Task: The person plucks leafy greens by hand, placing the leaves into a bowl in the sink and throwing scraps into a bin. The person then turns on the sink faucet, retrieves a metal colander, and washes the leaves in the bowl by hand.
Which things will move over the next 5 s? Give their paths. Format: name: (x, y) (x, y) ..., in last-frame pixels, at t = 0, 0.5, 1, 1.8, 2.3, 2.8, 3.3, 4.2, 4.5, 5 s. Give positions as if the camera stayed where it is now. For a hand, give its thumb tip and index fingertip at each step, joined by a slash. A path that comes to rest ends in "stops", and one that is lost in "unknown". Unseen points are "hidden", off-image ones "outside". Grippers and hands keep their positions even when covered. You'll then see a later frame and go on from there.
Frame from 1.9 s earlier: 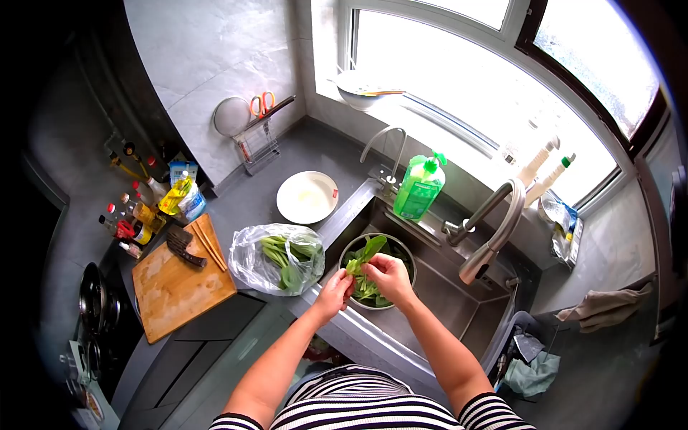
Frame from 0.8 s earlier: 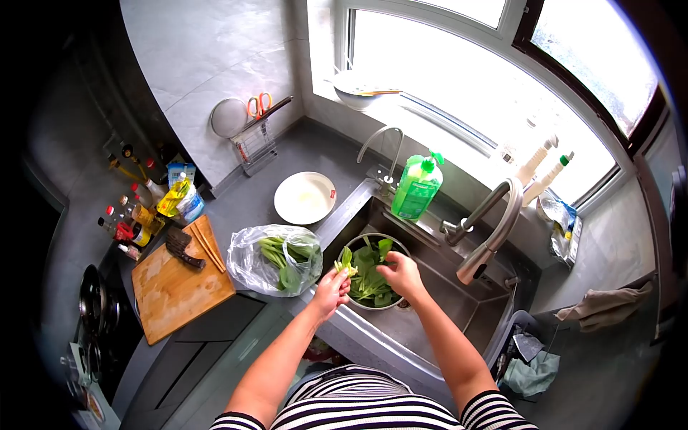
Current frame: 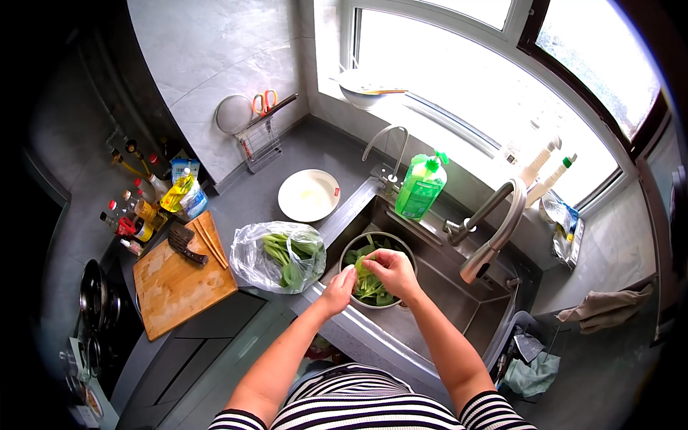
bok choy head: (358, 271) (364, 270) (363, 268) (361, 267) (360, 276) (360, 272) (355, 270) (331, 285) (305, 310) hidden
left hand: (353, 270)/(358, 272) (358, 271)/(366, 275) (359, 273)/(357, 275) (360, 270)/(363, 279) (360, 277)/(361, 282) (359, 272)/(366, 274) (356, 270)/(362, 273) (330, 287)/(330, 280) (301, 311)/(300, 308) (283, 334)/(273, 326)
right hand: (365, 262)/(365, 263) (371, 257)/(366, 260) (370, 263)/(372, 261) (363, 271)/(366, 267) (381, 248)/(385, 244) (371, 271)/(370, 267) (366, 273)/(368, 271) (384, 275)/(385, 270) (354, 299)/(354, 293) (324, 310)/(323, 305)

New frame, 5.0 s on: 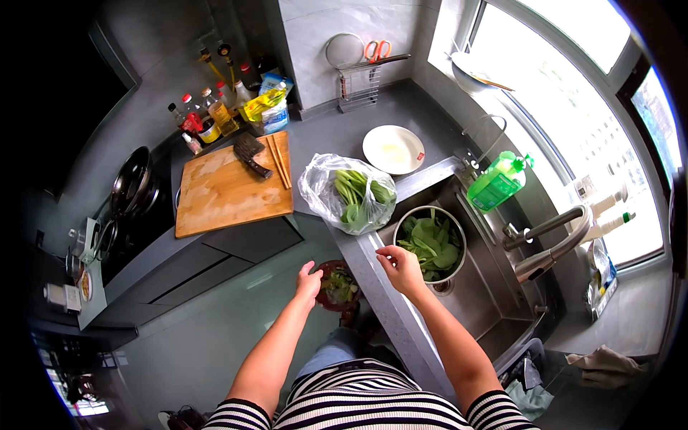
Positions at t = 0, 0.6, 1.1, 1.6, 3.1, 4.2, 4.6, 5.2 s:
bok choy head: hidden (342, 179) (331, 180) (326, 165) (415, 170) (423, 178) (422, 184) (416, 181)
left hand: (321, 271)/(313, 260) (324, 203)/(328, 192) (319, 188)/(321, 190) (334, 200)/(343, 195) (408, 208)/(415, 202) (418, 206)/(417, 207) (418, 215)/(416, 215) (413, 211)/(410, 207)
right hand: (380, 258)/(380, 253) (342, 200)/(337, 182) (337, 192)/(334, 182) (351, 196)/(348, 181) (421, 205)/(419, 203) (432, 237)/(436, 230) (414, 223)/(418, 214) (419, 217)/(419, 211)

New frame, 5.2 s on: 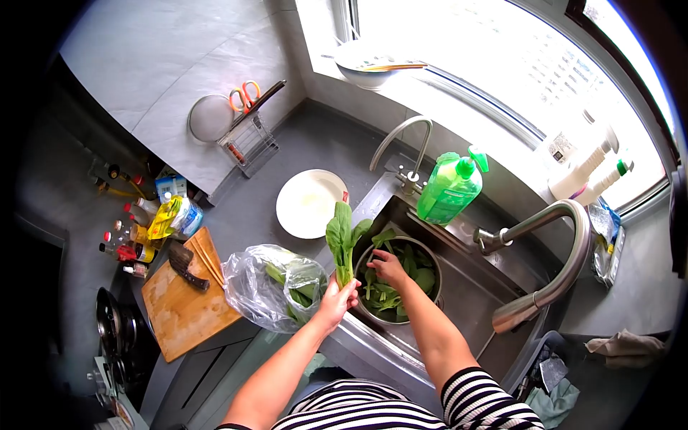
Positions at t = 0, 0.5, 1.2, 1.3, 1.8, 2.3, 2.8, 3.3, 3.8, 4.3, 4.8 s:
bok choy head: (343, 245) (364, 265) (341, 265) (334, 269) (348, 270) (342, 265) (354, 272) (346, 267) (341, 263) (339, 263) (335, 274)
left hand: (353, 280)/(350, 273) (364, 306)/(365, 295) (341, 306)/(348, 305) (340, 308)/(343, 310) (352, 314)/(352, 304) (346, 309)/(345, 313) (351, 305)/(354, 305) (346, 299)/(351, 301) (342, 293)/(354, 309) (344, 296)/(345, 307) (343, 299)/(349, 305)
right hand: (373, 261)/(372, 250) (360, 299)/(363, 292) (366, 295)/(359, 293) (371, 289)/(366, 286) (350, 303)/(352, 300) (381, 291)/(383, 292) (357, 293)/(359, 296) (355, 293)/(356, 295) (366, 288)/(361, 291) (375, 291)/(379, 291) (361, 289)/(358, 292)

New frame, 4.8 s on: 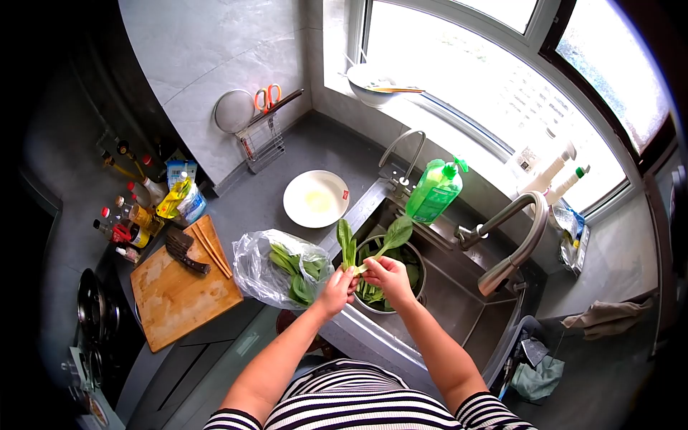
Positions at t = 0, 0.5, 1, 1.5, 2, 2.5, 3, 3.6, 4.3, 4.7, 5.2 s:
bok choy head: (347, 247) (356, 249) (351, 245) (360, 248) (366, 258) (355, 255) (363, 264) (361, 265) (363, 264) (368, 263) (358, 264)
left hand: (354, 268)/(358, 275) (358, 269)/(361, 276) (348, 261)/(354, 273) (363, 266)/(356, 270) (360, 271)/(363, 266) (354, 260)/(358, 260) (365, 270)/(370, 268) (360, 266)/(362, 265) (360, 264)/(362, 265) (362, 267)/(365, 266) (355, 263)/(358, 260)
right hand: (369, 260)/(365, 264) (376, 266)/(379, 264) (360, 273)/(361, 270) (376, 265)/(381, 257) (373, 261)/(372, 260) (377, 268)/(378, 264) (374, 265)/(373, 257) (372, 265)/(372, 263) (373, 268)/(370, 262) (373, 267)/(372, 268) (385, 264)/(388, 255)

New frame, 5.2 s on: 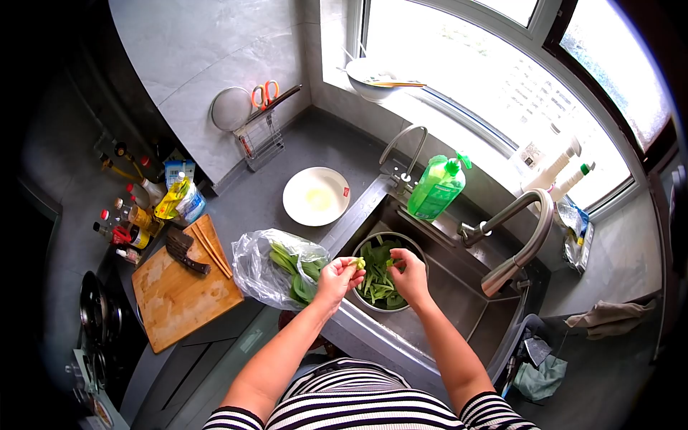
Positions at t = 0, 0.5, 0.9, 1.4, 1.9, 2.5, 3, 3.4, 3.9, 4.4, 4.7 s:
bok choy head: (359, 263) (363, 261) (361, 260) (354, 273) (287, 308) hidden hidden hidden hidden hidden hidden
bok choy head: hidden hidden hidden hidden hidden (280, 256) (274, 281) (301, 241) (369, 231) (364, 235) (372, 236)
left hand: (355, 263)/(359, 260) (364, 264)/(363, 259) (361, 261)/(362, 257) (352, 274)/(356, 266) (285, 309)/(287, 301) (261, 314)/(260, 303) (264, 284)/(278, 284) (311, 276)/(313, 264) (379, 270)/(385, 270) (374, 271)/(379, 271) (375, 274)/(379, 268)
right hand: (386, 263)/(389, 255) (372, 267)/(373, 262) (371, 263)/(369, 261) (390, 269)/(393, 258) (296, 302)/(294, 298) (286, 266)/(284, 263) (297, 304)/(286, 296) (319, 281)/(318, 276) (394, 267)/(390, 267) (386, 274)/(391, 271) (379, 266)/(377, 265)

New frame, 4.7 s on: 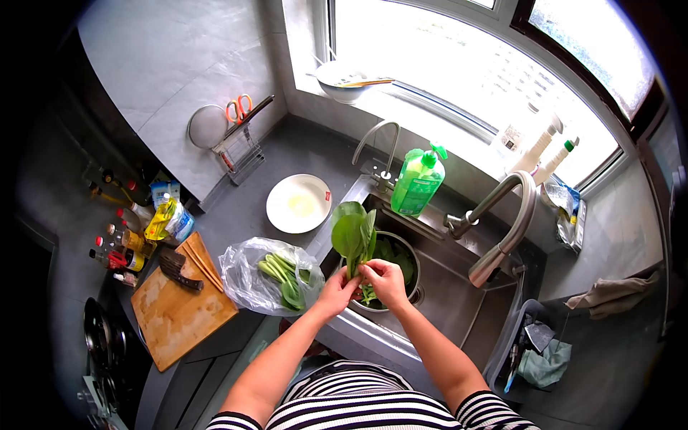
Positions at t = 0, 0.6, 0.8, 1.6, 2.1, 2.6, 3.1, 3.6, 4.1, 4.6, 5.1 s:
bok choy head: (353, 238) (336, 236) (347, 233) (349, 238) (335, 244) (329, 248) (342, 245) (340, 240) (337, 239) (324, 238) (350, 238)
left hand: (359, 275)/(363, 268) (351, 267)/(359, 266) (353, 270)/(362, 270) (351, 278)/(352, 278) (349, 271)/(353, 270) (353, 272)/(354, 274) (348, 278)/(351, 274) (345, 268)/(352, 269) (345, 268)/(351, 270) (340, 258)/(348, 263) (358, 277)/(357, 276)
right hand: (362, 266)/(361, 265) (377, 259)/(371, 259) (376, 264)/(378, 267) (360, 266)/(358, 265) (353, 263)/(354, 265) (363, 264)/(361, 267) (362, 270)/(365, 264) (357, 260)/(357, 262) (359, 260)/(356, 263) (375, 251)/(372, 254) (357, 267)/(353, 264)

